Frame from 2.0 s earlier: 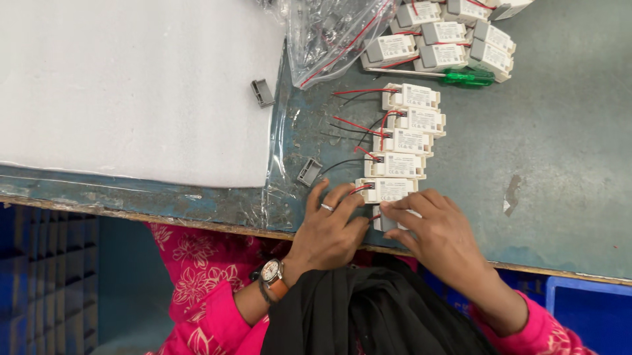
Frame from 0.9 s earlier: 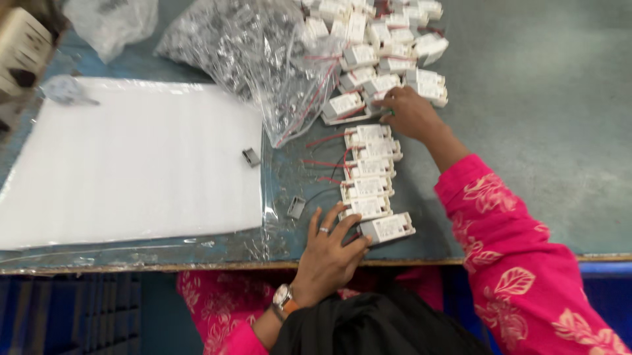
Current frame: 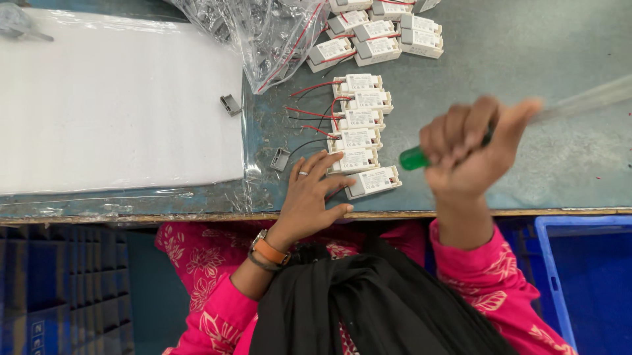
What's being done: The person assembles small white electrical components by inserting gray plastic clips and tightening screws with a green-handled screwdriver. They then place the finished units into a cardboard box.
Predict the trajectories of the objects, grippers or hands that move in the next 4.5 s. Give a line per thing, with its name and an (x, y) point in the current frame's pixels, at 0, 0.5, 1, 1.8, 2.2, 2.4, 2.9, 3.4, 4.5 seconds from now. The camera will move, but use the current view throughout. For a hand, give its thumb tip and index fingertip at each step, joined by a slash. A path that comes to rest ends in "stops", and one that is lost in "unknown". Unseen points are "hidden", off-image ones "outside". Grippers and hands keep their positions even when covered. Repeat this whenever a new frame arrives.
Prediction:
green-handled screwdriver: (504, 128) (480, 183) (413, 142) (481, 146) (465, 60) (458, 114) (478, 151) stops
white electrical component: (373, 181) (366, 180) (367, 179) (472, 165) (490, 82) (481, 78) stops
white electrical component: (354, 161) (354, 161) (354, 161) (354, 161) (354, 161) (354, 161) (354, 161) (354, 161) (363, 181)
gray plastic clip: (279, 159) (279, 159) (279, 159) (279, 159) (279, 159) (286, 153) (289, 145) (382, 205) (369, 172)
left hand: (349, 210)/(350, 181) (348, 205)/(343, 165) (345, 192)/(340, 187) (310, 190)/(307, 167) (300, 179)/(298, 164) (275, 171)/(271, 153) (305, 157)/(303, 142) (371, 228)/(377, 199) (339, 173)/(329, 179)
right hand: (515, 128)/(463, 155) (406, 169)/(403, 187) (387, 133)/(385, 159) (469, 175)/(486, 159) (464, 85)/(471, 71) (458, 135)/(468, 112) (395, 172)/(392, 153) (401, 191)/(386, 178) (362, 183)/(366, 157)

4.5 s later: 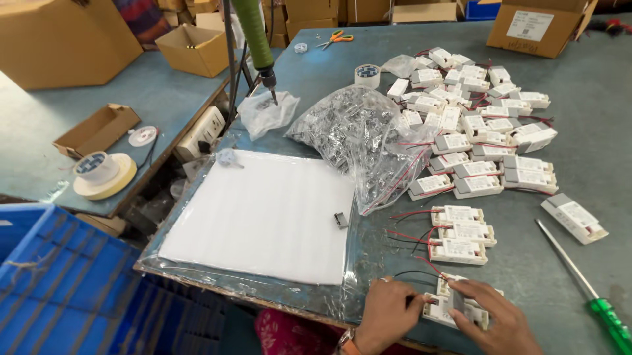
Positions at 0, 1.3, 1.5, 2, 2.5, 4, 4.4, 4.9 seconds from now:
green-handled screwdriver: (588, 289) (588, 289) (588, 289) (588, 289) (588, 289) outside (604, 287) outside
white electrical component: (452, 313) (461, 319) (457, 327) (464, 330) (466, 328) (485, 314) (491, 310) (495, 310)
gray plastic clip: (458, 304) (451, 317) (452, 317) (429, 321) (443, 321) (444, 318) (448, 317) (447, 313)
left hand: (424, 298)/(416, 303) (428, 310)/(425, 311) (420, 317)/(418, 317) (424, 324)/(417, 327) (425, 341)/(433, 333) (430, 327)/(424, 331) (432, 322)/(425, 327) (430, 321)/(424, 325)
right hand: (451, 314)/(451, 285) (454, 328)/(449, 305) (454, 335)/(452, 314) (440, 346)/(438, 324) (446, 339)/(438, 312) outside (519, 292)/(505, 301) (517, 314)/(521, 299)

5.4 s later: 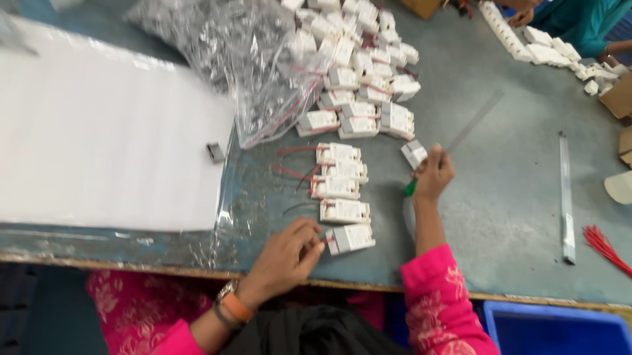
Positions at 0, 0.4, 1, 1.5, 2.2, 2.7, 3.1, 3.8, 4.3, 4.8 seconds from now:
green-handled screwdriver: (449, 150) (450, 157) (407, 145) (385, 154) stops
white electrical component: (350, 239) (399, 148) (374, 155) stops
white electrical component: (345, 211) (345, 211) (345, 211) (345, 211) (325, 212) (327, 210) (318, 207) (326, 216) stops
gray plastic clip: (214, 152) (214, 152) (229, 147) (355, 180) (313, 217) (311, 215) (313, 205) (321, 211) (314, 218) (317, 217)
left hand: (322, 247)/(316, 246) (387, 153)/(384, 143) (253, 147)/(249, 143) (353, 198)/(350, 188) (300, 220)/(297, 215) (298, 224)/(298, 225) (299, 224)/(308, 203) (307, 228)/(316, 215) (304, 220)/(300, 220) (304, 221)/(298, 221)
right hand: (435, 148)/(424, 163) (440, 149)/(428, 162) (409, 150)/(413, 140) (359, 185)/(347, 165) (318, 232)/(310, 202) (318, 227)/(315, 199) (316, 218)/(311, 199) (322, 228)/(313, 206) stops

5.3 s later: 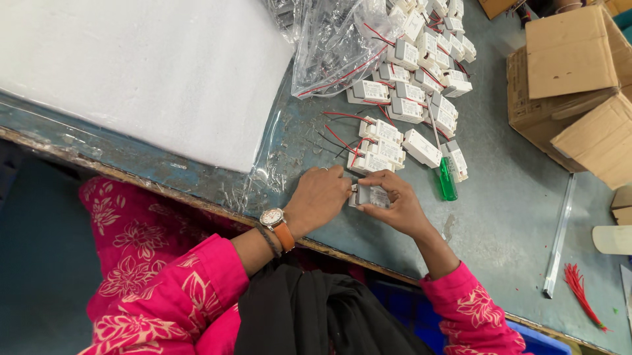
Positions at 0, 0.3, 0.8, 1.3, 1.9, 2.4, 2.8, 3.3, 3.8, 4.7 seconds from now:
green-handled screwdriver: (439, 153) (439, 153) (439, 153) (465, 149) (588, 203) (538, 224) (491, 164) (485, 165) (508, 179) (510, 191)
white electrical component: (422, 149) (422, 149) (422, 149) (422, 149) (422, 149) (422, 149) (422, 149) (422, 149) (437, 143) hidden
white electrical component: (370, 196) (369, 191) (369, 190) (403, 187) (398, 190) (395, 189) (398, 190) (438, 188) (470, 76) (470, 76)
gray plastic clip: (363, 194) (364, 190) (361, 194) (383, 184) (381, 189) (382, 189) (382, 189) hidden hidden hidden
left hand: (348, 193)/(342, 193) (345, 194)/(341, 197) (350, 191)/(345, 190) (373, 182)/(368, 178) (367, 189)/(364, 186) (369, 190)/(365, 187) (370, 191)/(370, 180) (424, 186)/(441, 175) (437, 158)/(446, 140) (459, 171)/(473, 171)
right hand: (360, 209)/(359, 181) (364, 205)/(364, 180) (360, 206)/(362, 184) (466, 162)/(478, 156) (614, 203)/(545, 207) (483, 181)/(451, 195) (476, 156)/(452, 168) (489, 159)/(478, 165) (505, 169)/(499, 171) (510, 181)/(504, 182)

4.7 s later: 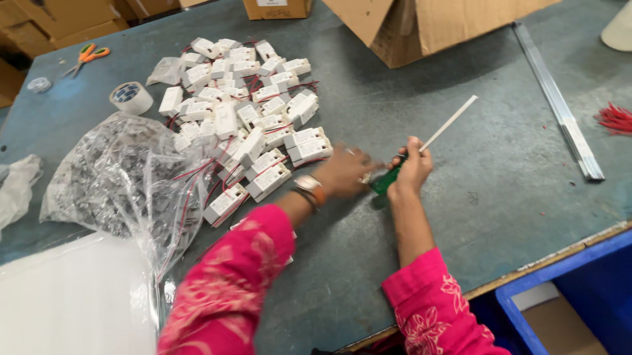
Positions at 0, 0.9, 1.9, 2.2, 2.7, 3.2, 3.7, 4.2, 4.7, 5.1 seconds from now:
green-handled screwdriver: (420, 150) (378, 147) (362, 172) stops
large open cardboard box: (430, 26) (430, 26) (430, 26) (430, 26) (430, 26) (430, 26) (430, 26) (430, 26) (430, 26) outside
small bunch of white components: hidden hidden hidden hidden hidden hidden (237, 94) (256, 71) (370, 83) (456, 92)
left hand: (363, 180)/(375, 166) (361, 310)/(378, 277) (279, 178)/(272, 149) (232, 152)/(218, 128) (143, 196)/(120, 182) (145, 204)/(120, 192) (143, 207)/(117, 195) (153, 212)/(127, 202) (164, 224)/(139, 213) (152, 219)/(126, 211)
right hand: (413, 139)/(411, 143) (368, 171)/(371, 142) (354, 171)/(355, 142) (265, 59)/(257, 49) (184, 94)/(153, 78) (231, 129)/(213, 107) (207, 143)/(214, 132) (247, 26)/(246, 44) unknown

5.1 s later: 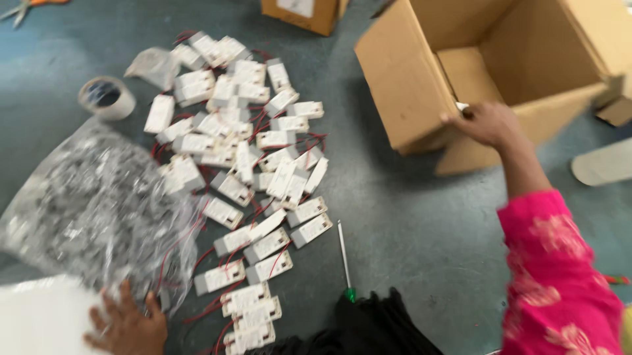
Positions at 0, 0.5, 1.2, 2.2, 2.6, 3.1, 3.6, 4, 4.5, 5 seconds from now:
large open cardboard box: (494, 74) (457, 169) (457, 176) stops
large bunch of white components: hidden (274, 245) (288, 234) (345, 210) (508, 179) (438, 188) stops
handful of white components: hidden hidden hidden hidden hidden hidden (246, 247) (259, 187) (265, 203) (265, 235)
left hand: (152, 295)/(127, 288) (149, 298)/(124, 283) (265, 286)/(283, 233) (324, 264)/(357, 215) (502, 225)/(560, 178) (389, 223)/(403, 187) (228, 276)/(223, 257) (238, 212)/(236, 187) (259, 227)/(250, 196) (266, 263)/(262, 228)
right hand: (449, 117)/(463, 118) (438, 274)/(434, 252) (315, 264)/(301, 221) (378, 298)/(383, 233) (565, 262)/(575, 218) (488, 257)/(499, 243) (268, 252)/(251, 229) (275, 196)/(276, 162) (285, 219)/(263, 173) (286, 245)/(257, 206)

